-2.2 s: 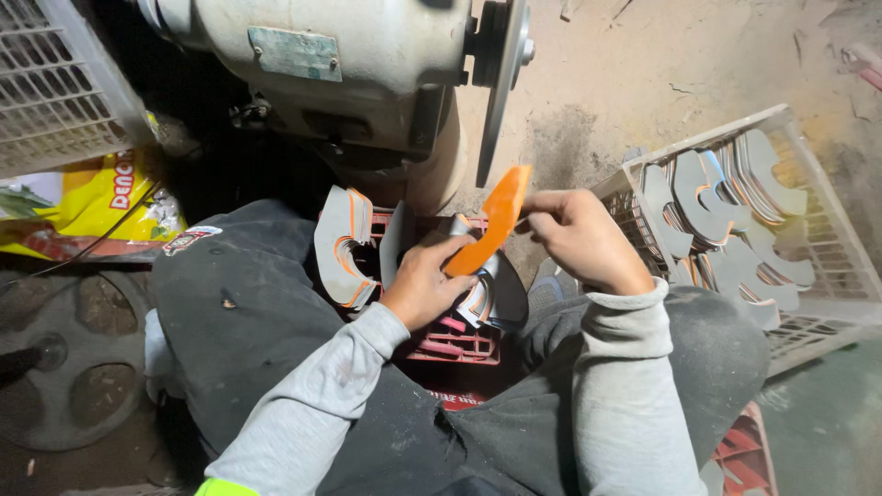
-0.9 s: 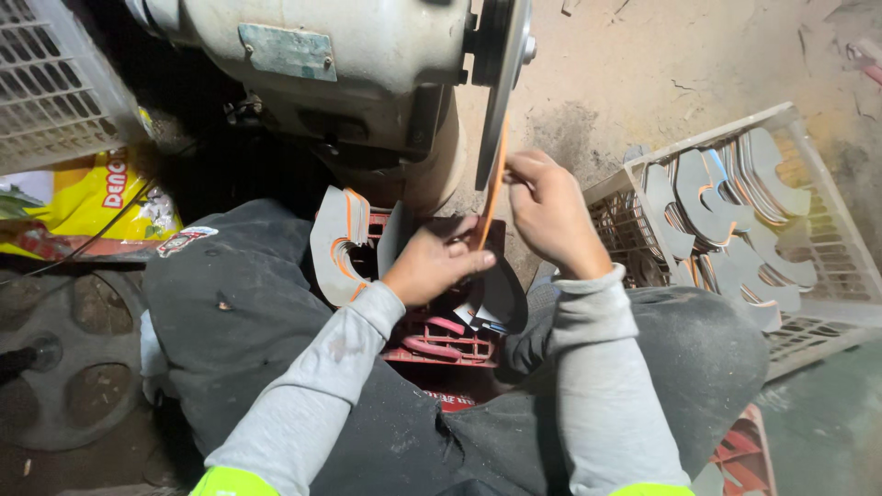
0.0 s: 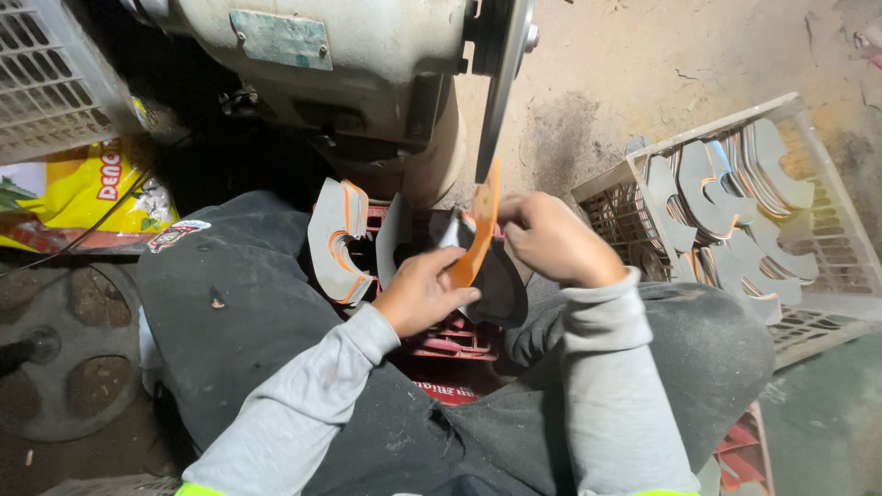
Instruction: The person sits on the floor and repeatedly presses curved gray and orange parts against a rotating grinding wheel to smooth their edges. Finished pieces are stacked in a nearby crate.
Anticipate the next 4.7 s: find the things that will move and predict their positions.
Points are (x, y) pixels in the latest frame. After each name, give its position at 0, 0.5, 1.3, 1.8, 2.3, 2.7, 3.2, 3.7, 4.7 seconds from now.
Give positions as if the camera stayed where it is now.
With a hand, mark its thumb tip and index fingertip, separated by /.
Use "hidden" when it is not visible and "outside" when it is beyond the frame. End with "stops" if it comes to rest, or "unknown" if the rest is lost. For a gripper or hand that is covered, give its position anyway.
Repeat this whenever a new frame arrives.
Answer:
orange curved flat piece: (484, 227) (484, 199) (510, 255) (508, 208) (480, 197) (479, 206) (481, 206) (479, 208) (490, 197)
left hand: (485, 290)/(485, 254) (488, 227)/(493, 213) (531, 341)/(497, 299) (484, 275)/(471, 208) (487, 220)/(490, 202) (485, 240)/(489, 222) (488, 238)/(494, 223) (484, 268)/(489, 242) (488, 266)/(483, 223)
right hand: (512, 231)/(486, 219) (507, 163)/(485, 123) (515, 278)/(505, 215) (552, 169)/(529, 171) (520, 168)/(491, 131) (516, 185)/(486, 146) (515, 176)/(492, 161) (515, 193)/(491, 190) (525, 192)/(502, 188)

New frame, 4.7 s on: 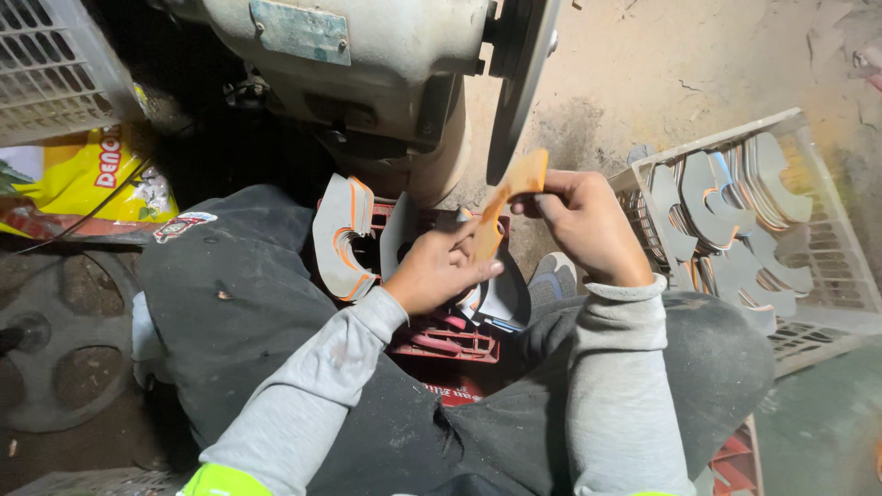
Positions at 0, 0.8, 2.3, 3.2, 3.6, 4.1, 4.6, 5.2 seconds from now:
orange curved flat piece: (502, 201) (494, 222) (539, 220) (499, 201) (505, 215) (493, 211) (513, 186) (493, 224)
left hand: (497, 270)/(493, 227) (492, 284)/(497, 265) (486, 262)/(465, 204) (498, 224)/(501, 217) (489, 275)/(490, 238) (494, 250)/(500, 228) (505, 243)/(510, 217) (488, 274)/(495, 244)
right hand: (538, 198)/(514, 193) (527, 223)/(506, 210) (545, 229)/(546, 224) (524, 179)/(506, 150) (533, 224)/(501, 202) (515, 182)/(493, 159) (536, 181)/(519, 160) (512, 218)/(491, 199)

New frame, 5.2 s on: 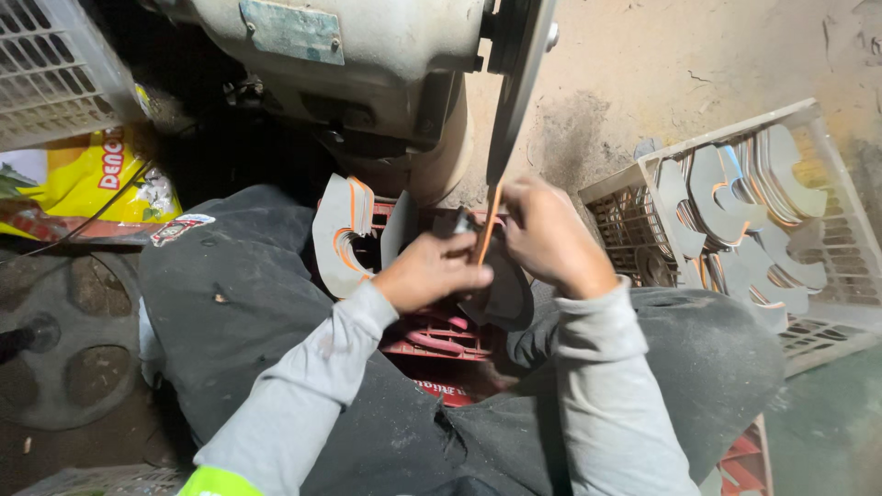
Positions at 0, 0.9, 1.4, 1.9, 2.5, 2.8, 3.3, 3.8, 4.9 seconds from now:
orange curved flat piece: (489, 225) (492, 218) (503, 230) (514, 253) (505, 265) stops
gray curved flat piece: (395, 230) (395, 230) (395, 230) (395, 230) (399, 243) (402, 242) (395, 225) (457, 249) (492, 174)
left hand: (487, 275)/(494, 243) (481, 279)/(480, 235) (472, 286)/(466, 237) (460, 267)/(447, 243) (400, 243)/(388, 222) (396, 235)/(387, 222) (410, 235)/(364, 205) (438, 262)/(394, 185) (487, 212)/(493, 213)
right hand: (511, 217)/(489, 198) (511, 236)/(494, 204) (526, 238)/(517, 221) (529, 239)/(524, 221) (539, 220)/(541, 207) (532, 224)/(534, 207) (498, 250)/(501, 235) (501, 273)/(495, 257) (517, 150)/(501, 110)

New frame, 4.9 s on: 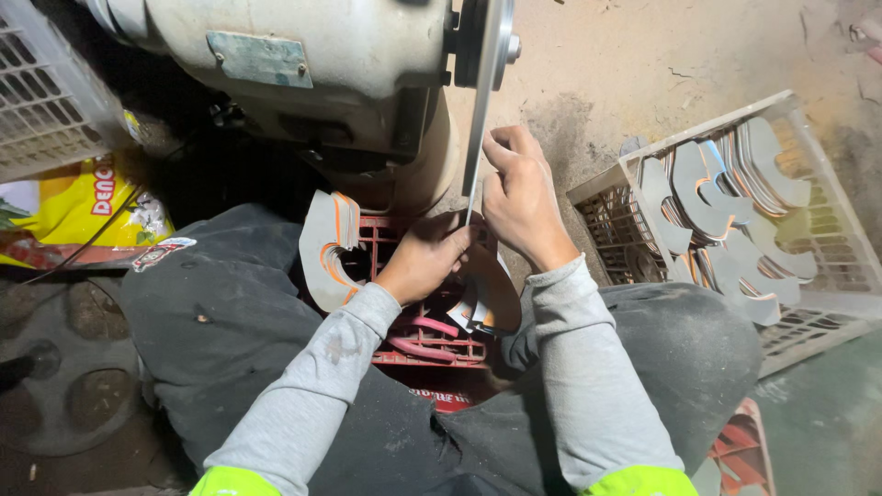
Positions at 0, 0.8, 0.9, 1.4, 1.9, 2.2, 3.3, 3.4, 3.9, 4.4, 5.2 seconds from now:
gray curved flat piece: (471, 200) (473, 206) (470, 201) (471, 225) (476, 211) (469, 213) (469, 209) (470, 207) (498, 260) (488, 233) (461, 227)
left hand: (473, 232)/(480, 233) (477, 218)/(473, 237) (478, 214)/(471, 237) (470, 280)/(472, 267) (479, 226)/(478, 237) (473, 232)/(469, 237) (471, 232)/(467, 239) (469, 243)/(459, 254) (526, 349)/(491, 324) (491, 295)/(471, 228) (485, 249)/(482, 223)
right hand: (498, 172)/(480, 135) (505, 167)/(486, 135) (498, 164)/(480, 129) (501, 217)/(483, 201) (502, 176)/(484, 139) (485, 182)/(473, 147) (488, 187)/(467, 142) (478, 197)/(468, 154) (505, 293)/(497, 238) (536, 176)/(520, 179) (505, 194)/(477, 157)

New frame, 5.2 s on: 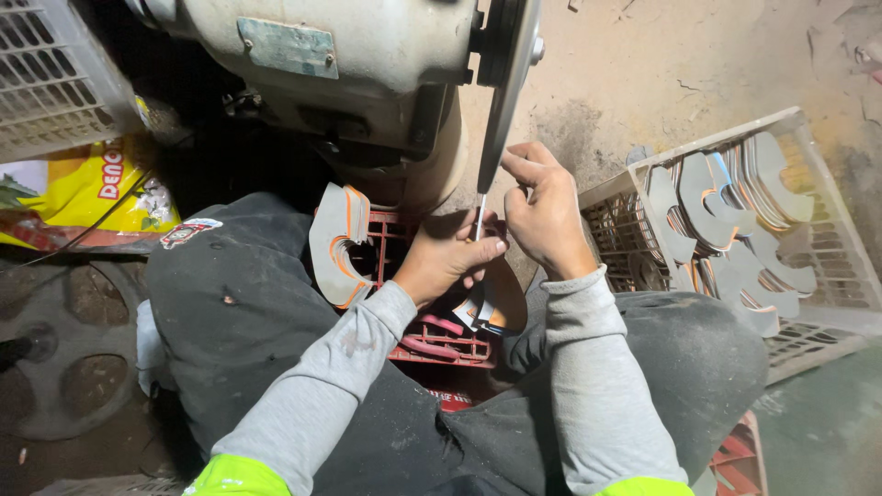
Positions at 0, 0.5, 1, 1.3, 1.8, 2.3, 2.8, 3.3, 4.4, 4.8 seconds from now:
gray curved flat piece: (481, 220) (484, 225) (480, 216) (482, 220) (482, 210) (489, 216) (482, 214) (494, 239) (478, 209) (482, 202)
left hand: (498, 246)/(495, 220) (509, 259)/(503, 228) (500, 241)/(497, 214) (487, 285)/(470, 224) (502, 229)/(492, 226) (489, 283)/(470, 221) (500, 250)/(489, 241) (453, 276)/(468, 223) (485, 232)/(489, 211) (490, 221)/(497, 198)
right hand: (522, 191)/(496, 153) (521, 185)/(506, 168) (520, 180)/(497, 161) (525, 213)/(509, 205) (514, 160)/(496, 143) (534, 205)/(515, 192) (515, 168)/(494, 151) (532, 238)/(518, 221) (512, 180)/(489, 134) (515, 166)/(496, 127)

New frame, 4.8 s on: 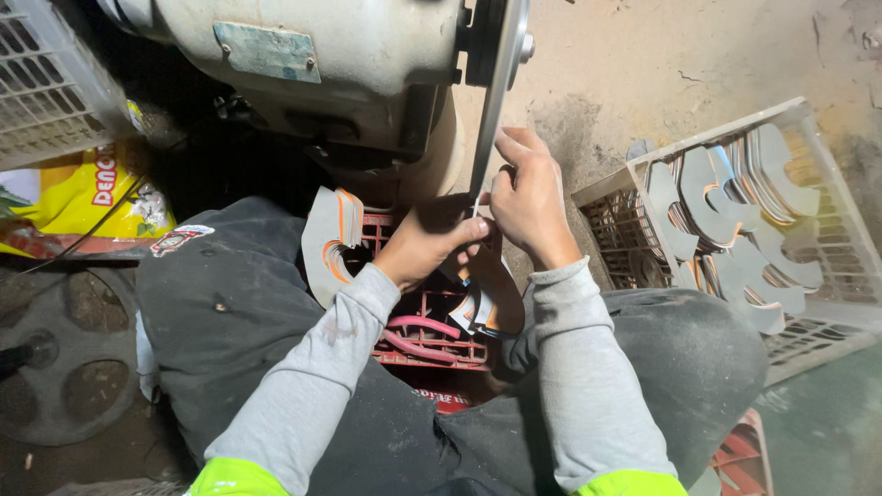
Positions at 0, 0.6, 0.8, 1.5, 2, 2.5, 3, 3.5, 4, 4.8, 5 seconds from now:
gray curved flat piece: (478, 207) (494, 217) (474, 211) (476, 218) (479, 209) (475, 224) (492, 239) (474, 219) (491, 250) (478, 282) (474, 296)
left hand: (487, 226)/(493, 202) (469, 273)/(467, 222) (481, 249)/(486, 230) (479, 281)/(478, 246) (489, 239)/(485, 233) (476, 294)/(473, 263) (471, 296)/(456, 249) (478, 258)/(483, 244) (459, 301)/(448, 254) (444, 302)/(452, 260) (445, 306)/(463, 269)
right hand: (511, 169)/(490, 130) (520, 206)/(501, 181) (502, 177)/(487, 145) (510, 211)/(491, 182) (505, 173)/(494, 131) (506, 228)/(480, 188) (522, 226)/(504, 205) (496, 198)/(483, 154) (530, 243)/(523, 214) (507, 293)/(503, 220) (488, 299)/(480, 246)

